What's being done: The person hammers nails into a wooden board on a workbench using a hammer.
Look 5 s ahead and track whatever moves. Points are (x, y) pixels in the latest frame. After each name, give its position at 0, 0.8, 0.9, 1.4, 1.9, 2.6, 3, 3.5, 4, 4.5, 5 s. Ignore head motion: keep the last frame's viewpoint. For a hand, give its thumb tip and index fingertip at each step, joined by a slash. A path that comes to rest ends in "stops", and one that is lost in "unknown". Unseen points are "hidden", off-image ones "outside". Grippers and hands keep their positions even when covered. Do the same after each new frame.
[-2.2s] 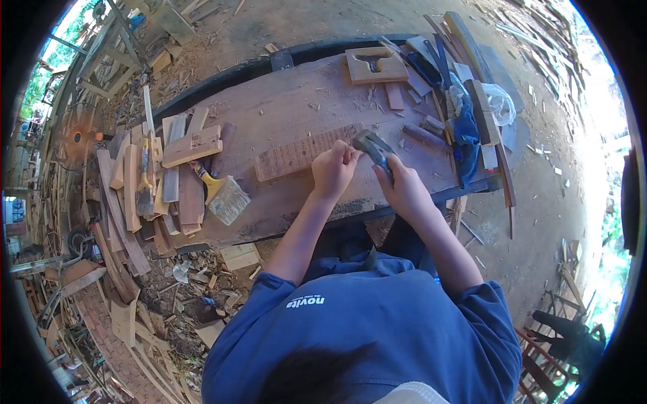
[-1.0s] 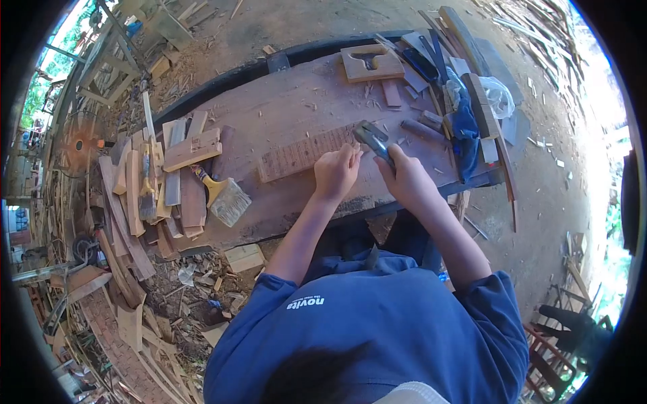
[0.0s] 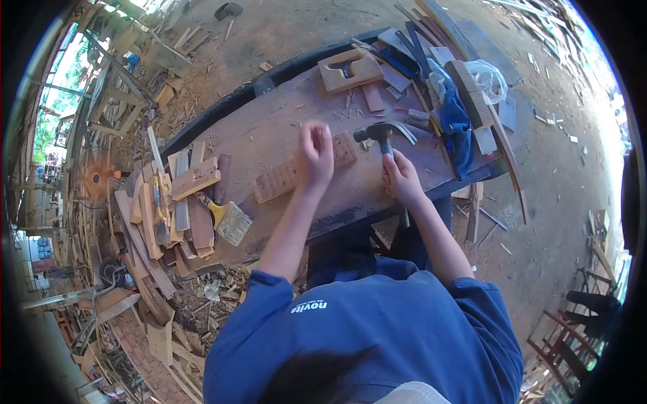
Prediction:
small nail: hidden hidden hidden (343, 72) (322, 140) (322, 144) (325, 148) stops
left hand: (329, 127)/(325, 131) (351, 70)/(346, 69) (352, 68)/(346, 68) (342, 71)/(335, 73) (319, 138)/(315, 140) (322, 145)/(318, 147) (322, 146)/(319, 147) (320, 151)/(317, 152) (325, 151)/(317, 149) (324, 150)/(308, 150) (324, 148)/(306, 149)

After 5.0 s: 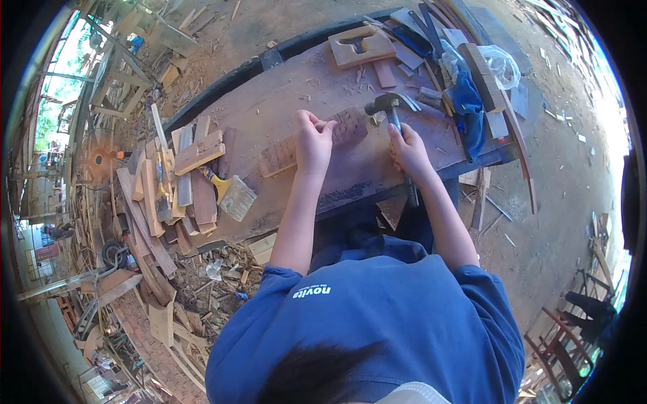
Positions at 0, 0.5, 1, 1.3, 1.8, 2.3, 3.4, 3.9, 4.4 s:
claw hammer: (393, 117) (393, 118) (384, 120) (349, 120) (341, 123) (341, 124) (350, 113) (342, 114) (341, 119)
right hand: (389, 126)/(390, 135) (389, 126)/(390, 136) (383, 130)/(386, 142) (350, 131)/(360, 135) (341, 135)/(357, 137) (340, 138)/(355, 138) (352, 129)/(364, 140) (342, 130)/(357, 137) (343, 132)/(356, 138)

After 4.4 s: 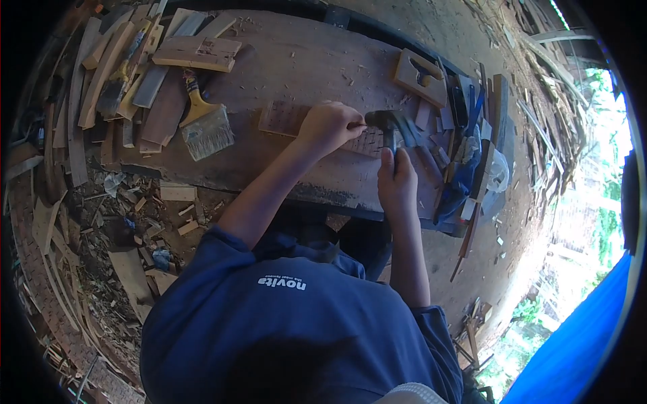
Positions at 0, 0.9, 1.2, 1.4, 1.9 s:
claw hammer: (390, 136) (392, 136) (392, 134) (405, 134) (387, 139)
left hand: (363, 128)/(361, 122) (362, 128)/(360, 121) (362, 128)/(360, 122) (362, 128)/(361, 121) (351, 115)/(359, 107)

